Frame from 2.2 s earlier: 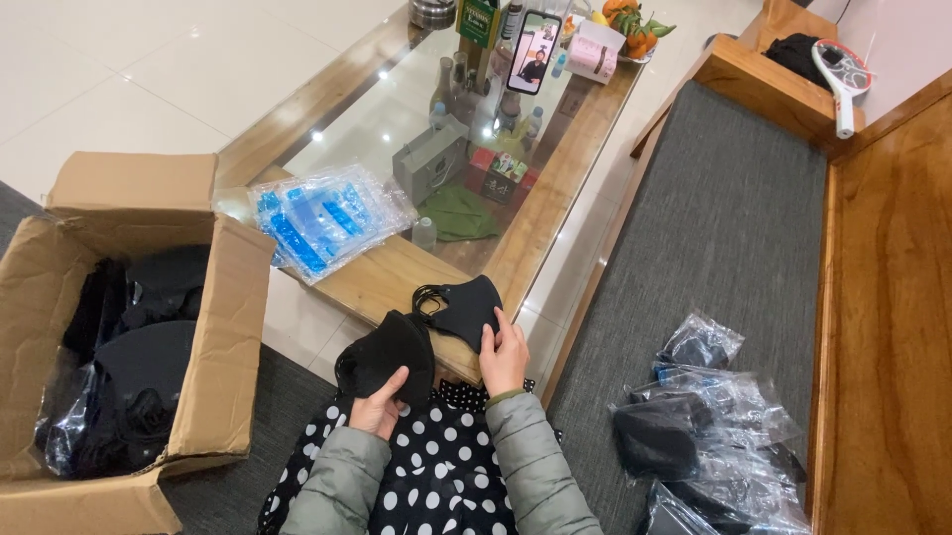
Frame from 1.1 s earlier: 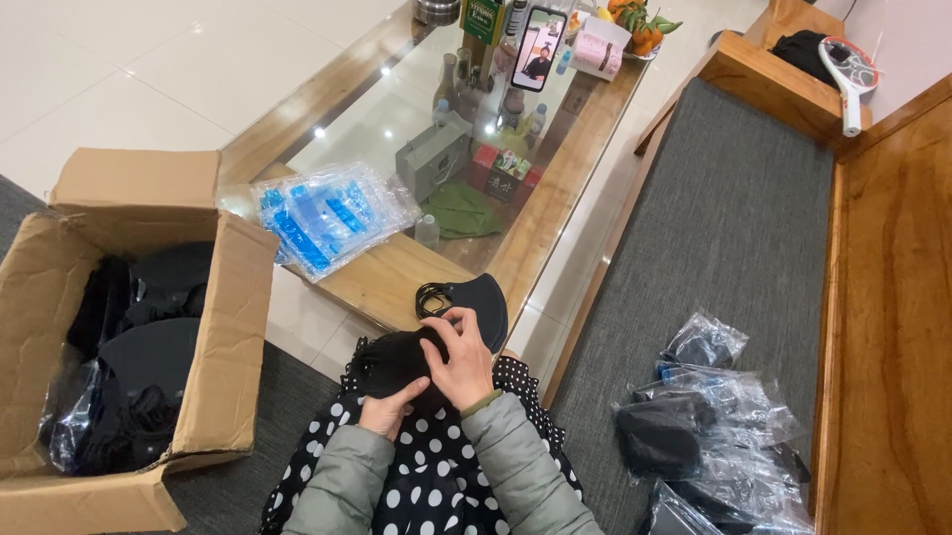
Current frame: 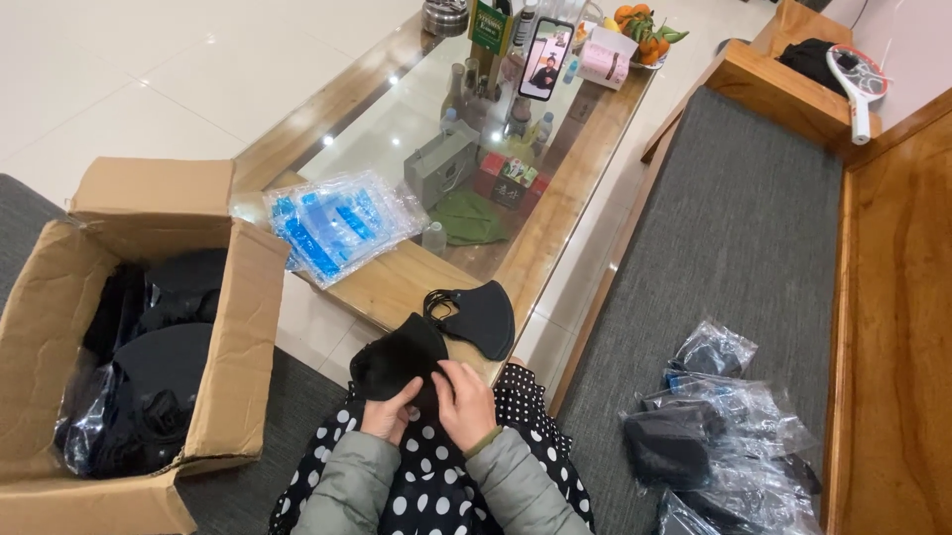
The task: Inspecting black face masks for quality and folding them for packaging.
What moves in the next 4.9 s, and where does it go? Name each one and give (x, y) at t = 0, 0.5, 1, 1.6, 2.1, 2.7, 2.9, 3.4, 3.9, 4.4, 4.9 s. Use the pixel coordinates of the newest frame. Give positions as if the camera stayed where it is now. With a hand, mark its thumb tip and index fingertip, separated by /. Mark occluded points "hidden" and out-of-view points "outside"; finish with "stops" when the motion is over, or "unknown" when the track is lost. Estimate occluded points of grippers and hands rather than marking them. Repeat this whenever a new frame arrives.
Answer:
black face mask: (406, 355) (478, 310) (477, 315) (477, 313) (485, 313) (485, 313) (485, 313) (485, 313) hidden hidden hidden
black face mask: hidden hidden hidden hidden hidden hidden hidden (407, 358) (477, 315) stops
left hand: (422, 380)/(412, 361) (408, 378)/(398, 357) (411, 379)/(399, 355) (414, 382)/(402, 356) (425, 386)/(416, 363) (434, 395)/(425, 369) (433, 392)/(424, 368) (418, 383)/(408, 362) stops
right hand: (436, 374)/(437, 363) (495, 328)/(506, 317) (492, 334)/(498, 317) (490, 333)/(496, 315) (451, 343)/(460, 315) (437, 352)/(439, 334) (438, 361)/(445, 332) (438, 378)/(436, 370) (498, 339)/(506, 329) (495, 338)/(513, 314) (485, 340)/(493, 320)

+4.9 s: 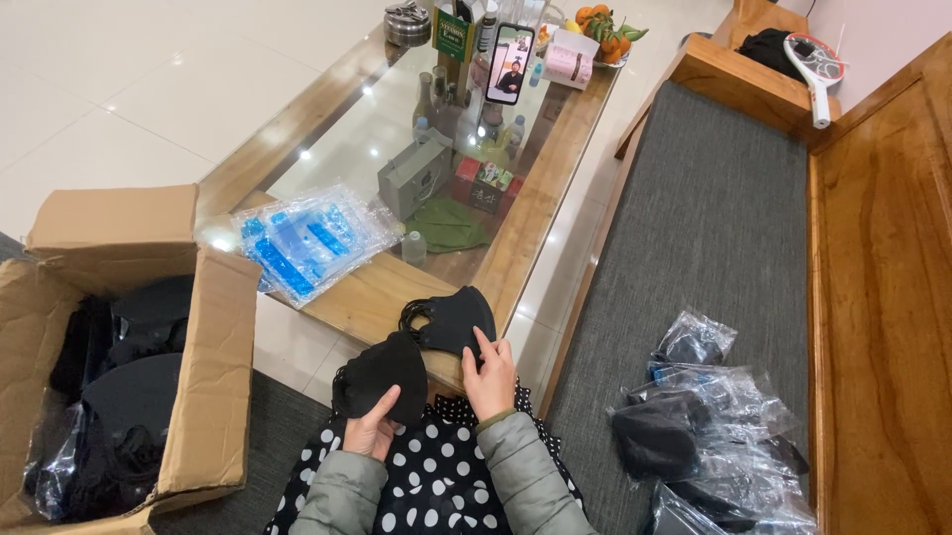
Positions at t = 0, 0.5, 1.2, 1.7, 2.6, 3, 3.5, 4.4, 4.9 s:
black face mask: hidden hidden hidden (389, 372) (456, 322) stops
left hand: (397, 392)/(386, 370) (406, 395)/(400, 377) (414, 402)/(407, 383) (404, 397)/(397, 377) (397, 396)/(384, 370) (397, 396)/(386, 370) (399, 394)/(386, 370) (414, 401)/(405, 378) (403, 396)/(395, 373)
right hand: (467, 347)/(475, 326) (450, 351)/(451, 327) (418, 368)/(418, 356) (416, 387)/(417, 377) (473, 337)/(488, 314) (470, 336)/(476, 320) (472, 336)/(480, 317) (419, 370)/(419, 346) (419, 385)/(419, 376)

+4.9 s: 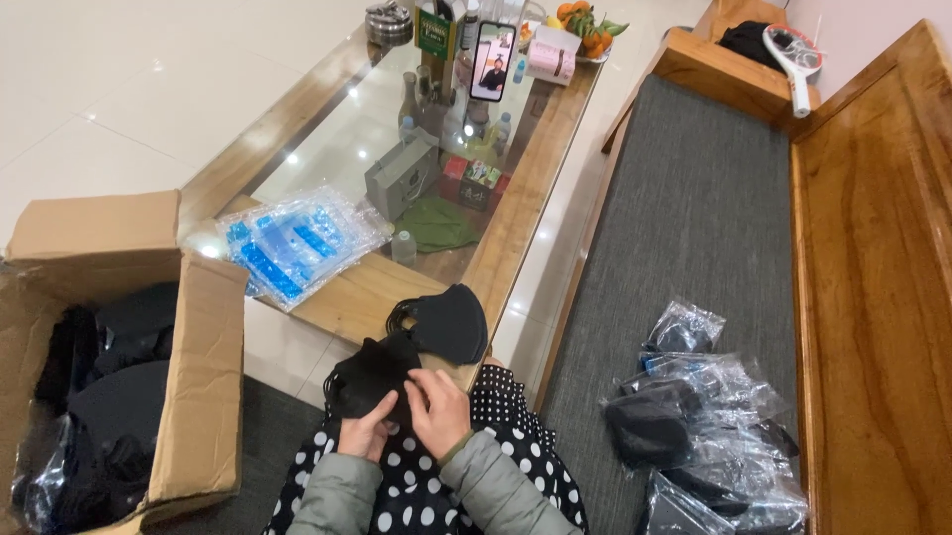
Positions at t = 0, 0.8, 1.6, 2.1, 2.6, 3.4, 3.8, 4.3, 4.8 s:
black face mask: (376, 370) (445, 321) (448, 320) (449, 320) (451, 319) (451, 319) (451, 319) (451, 319) hidden
black face mask: hidden hidden hidden hidden hidden hidden (378, 372) (391, 363) (444, 323)
right hand: (409, 383)/(409, 375) (469, 335)/(474, 319) (453, 341)/(464, 315) (453, 341)/(464, 316) (419, 356)/(423, 328) (410, 369)/(412, 350) (401, 393)/(406, 377) (430, 359)/(425, 349) (465, 338)/(473, 323)

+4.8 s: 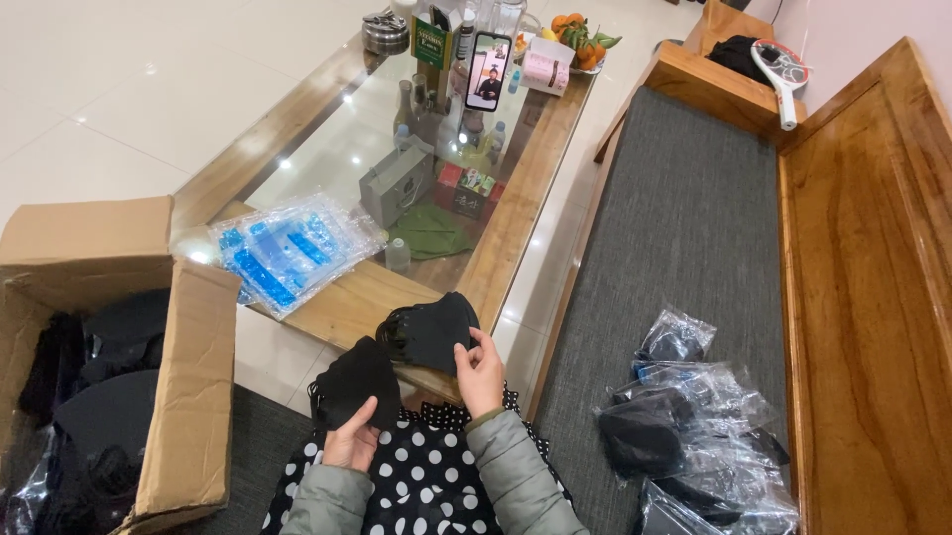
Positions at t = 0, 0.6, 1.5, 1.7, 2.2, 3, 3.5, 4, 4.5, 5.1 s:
stack of black face masks: (357, 385) (361, 387) (375, 395) (376, 396) (376, 398) (363, 401) (347, 388) (352, 387) (355, 388) (370, 395)
black face mask: hidden hidden hidden hidden hidden (375, 374) (435, 329) (436, 329) stops
left hand: (376, 403)/(366, 385) (379, 402)/(372, 382) (391, 407)/(381, 387) (398, 409)/(393, 392) (399, 409)/(391, 385) (385, 405)/(380, 387) (365, 400)/(363, 387) (369, 401)/(367, 392) (368, 399)/(366, 384) (388, 405)/(371, 375)
right hand: (459, 345)/(468, 331) (456, 346)/(461, 325) (459, 346)/(455, 330) (417, 364)/(419, 340) (399, 381)/(401, 375) (419, 374)/(405, 370) (460, 340)/(464, 332) (459, 343)/(462, 325) (457, 343)/(462, 324) (410, 365)/(413, 338)

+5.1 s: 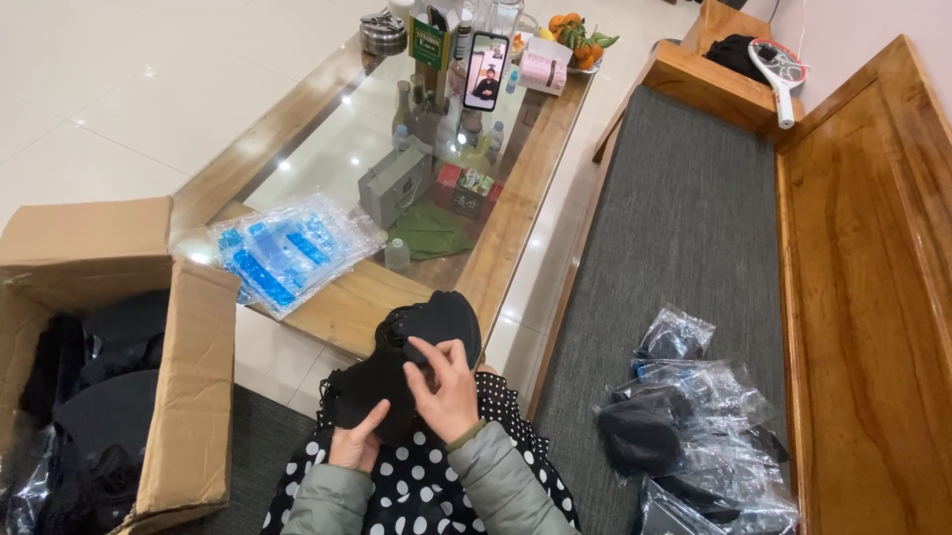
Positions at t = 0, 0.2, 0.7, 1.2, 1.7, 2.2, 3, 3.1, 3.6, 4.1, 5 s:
stack of black face masks: (369, 395) (374, 396) (356, 396) (360, 393) (348, 388) (363, 390) (370, 394) (372, 395) (381, 398) (379, 413) (368, 404)
black face mask: hidden hidden (366, 384) (372, 381) (432, 337) (436, 329) (436, 327) (438, 327) (438, 330) (441, 339) (441, 339)
left hand: (387, 405)/(370, 375) (393, 409)/(378, 378) (378, 399)/(365, 376) (387, 409)/(375, 385) (366, 402)/(363, 386) (381, 407)/(364, 376) (385, 405)/(370, 377) (386, 406)/(373, 378) (397, 411)/(390, 388) (403, 422)/(394, 394) (396, 418)/(380, 386)
right hand: (408, 365)/(411, 338) (398, 375)/(399, 347) (393, 392)/(393, 386) (401, 397)/(401, 394) (458, 351)/(458, 345) (453, 350)/(459, 332) (451, 350)/(455, 331) (451, 351)/(455, 331) (447, 356)/(449, 333) (419, 388)/(416, 371) (409, 407)/(406, 395)

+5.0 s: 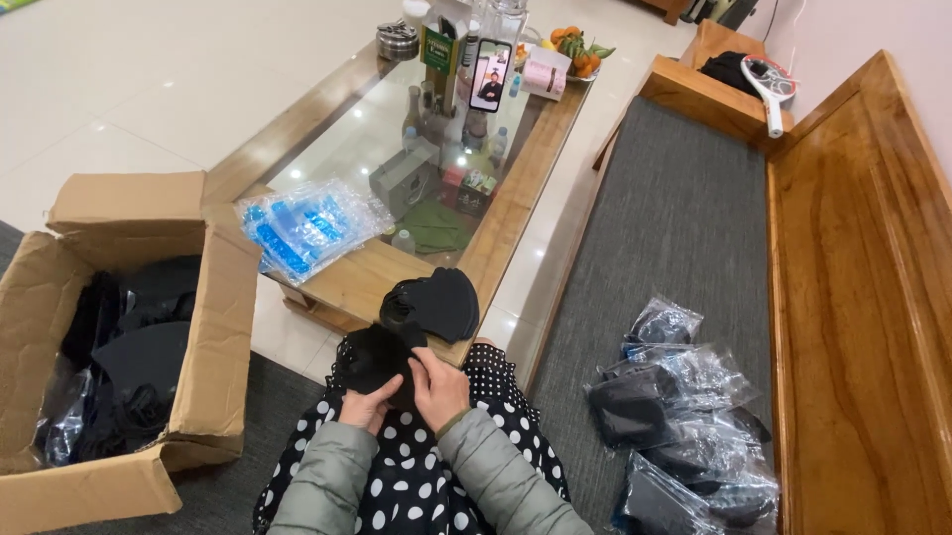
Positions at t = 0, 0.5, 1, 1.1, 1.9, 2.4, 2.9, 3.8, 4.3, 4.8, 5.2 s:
black face mask: (381, 357) (433, 304) (436, 300) (437, 299) (439, 303) (438, 298) (438, 298) hidden hidden hidden hidden
black face mask: hidden hidden hidden hidden hidden hidden (377, 349) (438, 302) stops
left hand: (400, 380)/(386, 353) (383, 377)/(376, 356) (389, 370)/(386, 355) (389, 367)/(389, 358) (396, 376)/(373, 355) (409, 374)/(381, 348) (386, 369)/(373, 346) (379, 369)/(363, 347) (381, 372)/(363, 377) (381, 368)/(373, 354) (388, 366)/(374, 347)
right hand: (413, 361)/(410, 352) (453, 314)/(462, 306) (457, 317)/(460, 299) (456, 316)/(459, 298) (455, 319)/(458, 301) (409, 331)/(407, 314) (397, 367)/(397, 354) (456, 318)/(465, 307) (456, 320)/(466, 297) (454, 320)/(459, 302) (455, 319)/(460, 301)

